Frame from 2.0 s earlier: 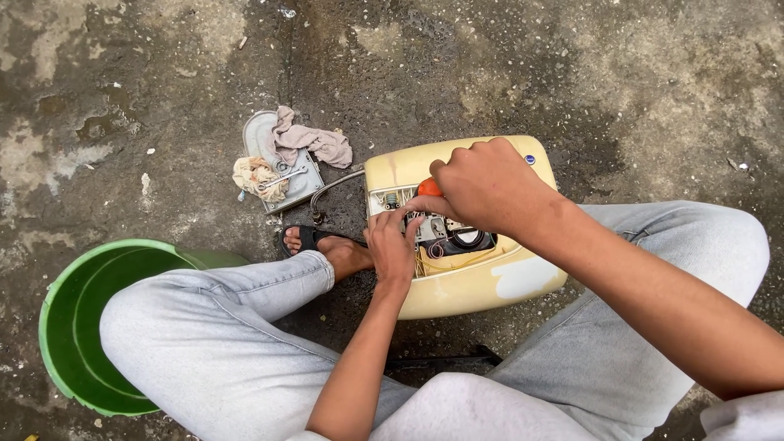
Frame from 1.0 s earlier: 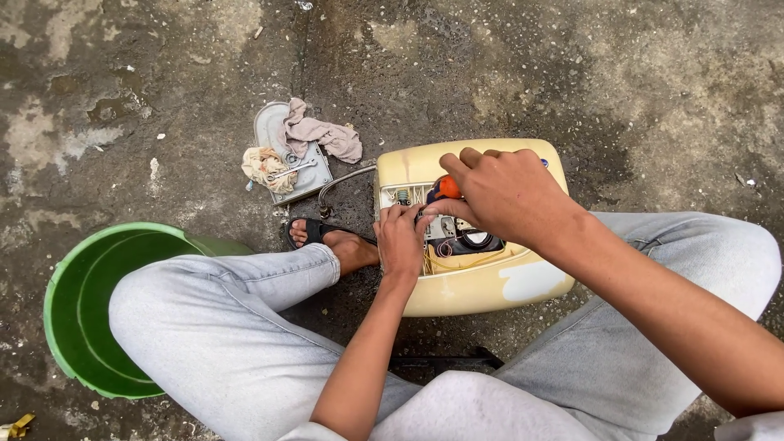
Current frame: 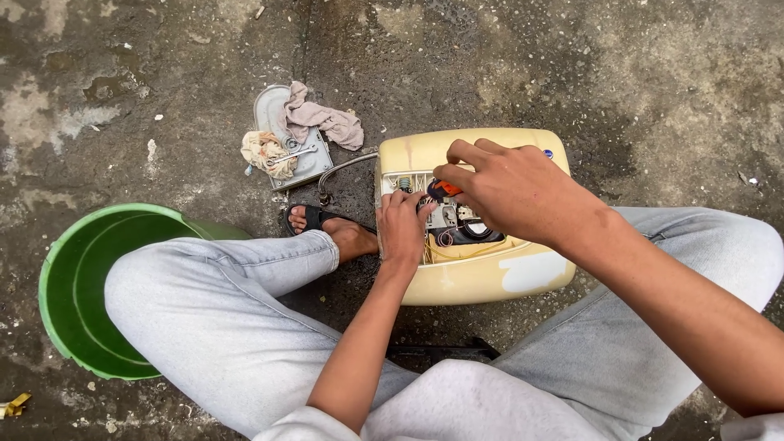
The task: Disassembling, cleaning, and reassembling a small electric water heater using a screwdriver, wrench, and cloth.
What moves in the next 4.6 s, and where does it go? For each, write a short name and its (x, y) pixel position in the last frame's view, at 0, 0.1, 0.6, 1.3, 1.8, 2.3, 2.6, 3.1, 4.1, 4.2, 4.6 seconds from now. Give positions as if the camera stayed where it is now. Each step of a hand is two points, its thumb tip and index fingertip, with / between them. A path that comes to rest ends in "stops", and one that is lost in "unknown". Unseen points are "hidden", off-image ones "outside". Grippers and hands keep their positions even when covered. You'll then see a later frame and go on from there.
orange and blue screwdriver: (442, 189) (443, 187) (452, 173) (433, 188) (438, 179) (440, 176) (435, 188) (439, 184) (435, 177) (441, 180) (438, 183)
right hand: (462, 197)/(457, 178) (462, 194)/(465, 179) (443, 188)/(475, 165) (434, 193)/(439, 172) (444, 194)/(452, 184) (430, 183)/(448, 161) (439, 199)/(432, 180) (428, 196)/(427, 153) (443, 182)/(443, 166) (451, 187)/(441, 170) (431, 190)/(443, 164)

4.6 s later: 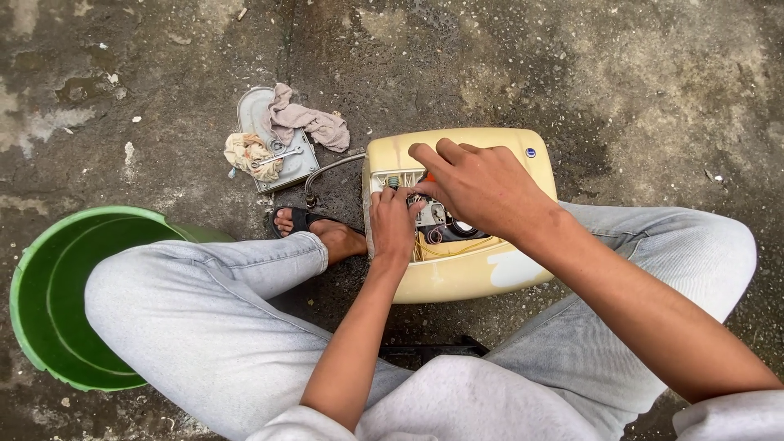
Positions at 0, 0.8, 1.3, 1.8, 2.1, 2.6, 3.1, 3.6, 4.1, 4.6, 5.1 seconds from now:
right hand: (421, 187)/(432, 161) (422, 184)/(457, 176) (445, 192)/(446, 171) (412, 187)/(465, 185) (448, 203)/(442, 180) (420, 178)/(459, 169) (446, 185)/(449, 168) (428, 164)/(486, 175) (446, 181)/(443, 165) (431, 170)/(457, 156) (434, 178)/(431, 141)

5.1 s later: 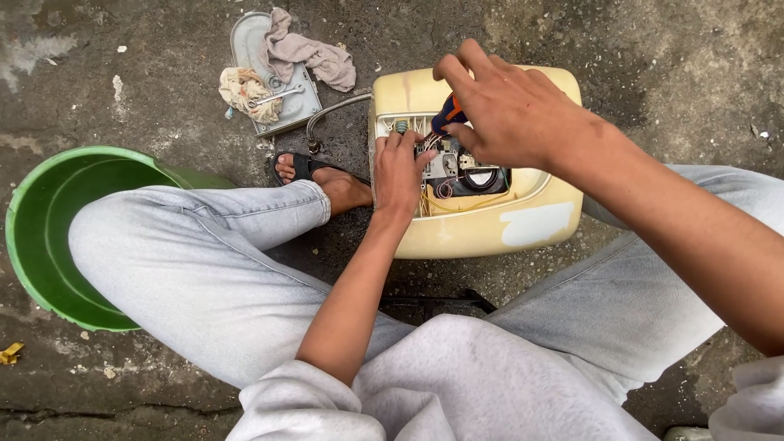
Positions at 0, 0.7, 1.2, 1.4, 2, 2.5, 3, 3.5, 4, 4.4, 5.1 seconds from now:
orange and blue screwdriver: (448, 114) (438, 111) (437, 123) (436, 117) (547, 114) (509, 142) (517, 144) (561, 108) (508, 113) (516, 117) (487, 134)
cream water heater: (475, 164) (475, 164) (475, 164) (475, 164) (475, 164) (478, 159) (482, 167) (467, 157) (472, 159) (474, 156) (474, 146)
left hand: (430, 156)/(417, 141) (429, 156)/(415, 139) (429, 156)/(415, 140) (428, 157)/(415, 140) (419, 160)/(411, 138) (381, 134)/(372, 127) (424, 116)/(420, 107) (450, 132)/(457, 124) (460, 137)/(460, 124) (452, 145)/(454, 126) (416, 149)/(427, 122)
right hand: (455, 125)/(455, 78) (434, 112)/(460, 97) (442, 100)/(467, 121) (437, 108)/(467, 120) (590, 120)/(573, 121) (525, 160)/(509, 165) (528, 166)/(511, 170) (522, 142)/(529, 123) (496, 130)/(497, 127) (493, 131)/(499, 134) (479, 154)/(483, 148)

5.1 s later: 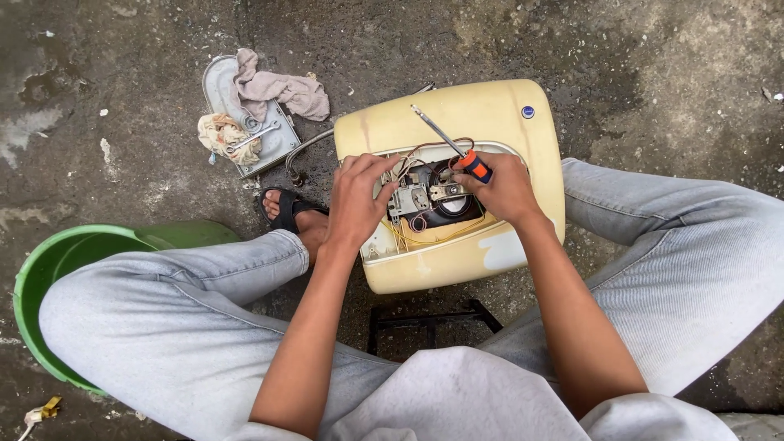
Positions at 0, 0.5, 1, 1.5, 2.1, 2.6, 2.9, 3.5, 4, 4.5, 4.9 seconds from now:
orange and blue screwdriver: (466, 159) (479, 133) (515, 146) (521, 151) (499, 145) (464, 146) (464, 146) (461, 152) (458, 147) (462, 155) (463, 180)
left hand: (393, 187)/(400, 159) (408, 183)/(408, 163) (430, 171)/(428, 150) (453, 180)/(431, 159) (459, 186)/(429, 153) (456, 198)/(428, 153) (453, 202)/(430, 150) (451, 202)/(432, 150) stops
right hand: (460, 181)/(463, 174) (475, 156)/(485, 151) (513, 169)/(517, 166) (520, 174)/(521, 172) (480, 176)/(481, 167) (458, 172)/(460, 165) (458, 168)/(462, 161) (465, 168)/(468, 160) (460, 164)/(464, 156) (479, 154)/(471, 152) (482, 158)/(469, 168)

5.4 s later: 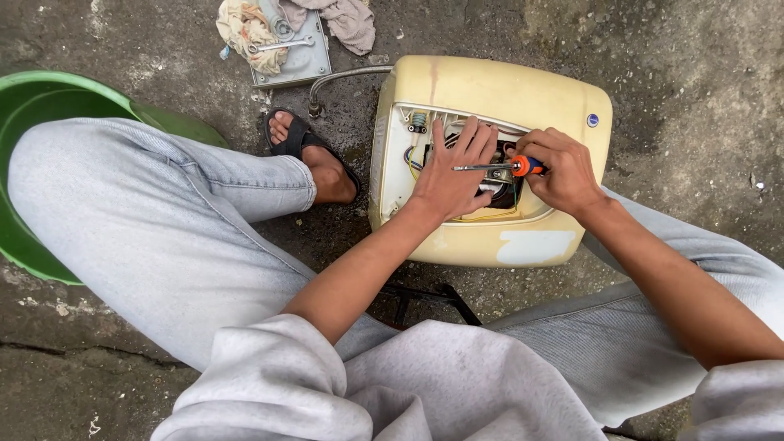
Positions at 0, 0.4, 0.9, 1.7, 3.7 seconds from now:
orange and blue screwdriver: (514, 165) (513, 117) (512, 116) (531, 191) (487, 119)
silver wrench: (282, 45) (282, 45) (282, 45) (282, 45) outside
stained cream rag: (250, 33) (250, 33) (250, 33) (250, 33) outside
left hand: (485, 189)/(490, 132) (486, 188)/(489, 133) (486, 183)/(490, 132) (445, 143)/(446, 115) outside
right hand: (524, 164)/(521, 165) (518, 153)/(527, 148) (514, 154)/(525, 145) (519, 192)/(510, 219) (463, 109)/(459, 119)

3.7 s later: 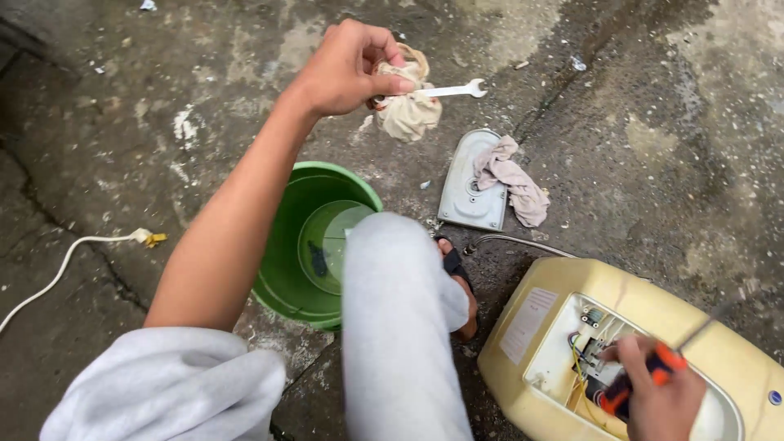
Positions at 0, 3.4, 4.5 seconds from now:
orange and blue screwdriver: (655, 367) outside hidden
silver wrench: (443, 91) (729, 361) hidden
stained cream rag: (408, 104) (312, 266) (312, 266)
pinkish-grey cloth: (512, 181) (177, 227) (236, 225)
heater cover panel: (474, 183) (474, 183) (474, 159)
left hand: (402, 94)/(395, 77) (118, 187)/(126, 187) (471, 201)/(466, 198)
right hand: (631, 345)/(620, 350) outside unknown

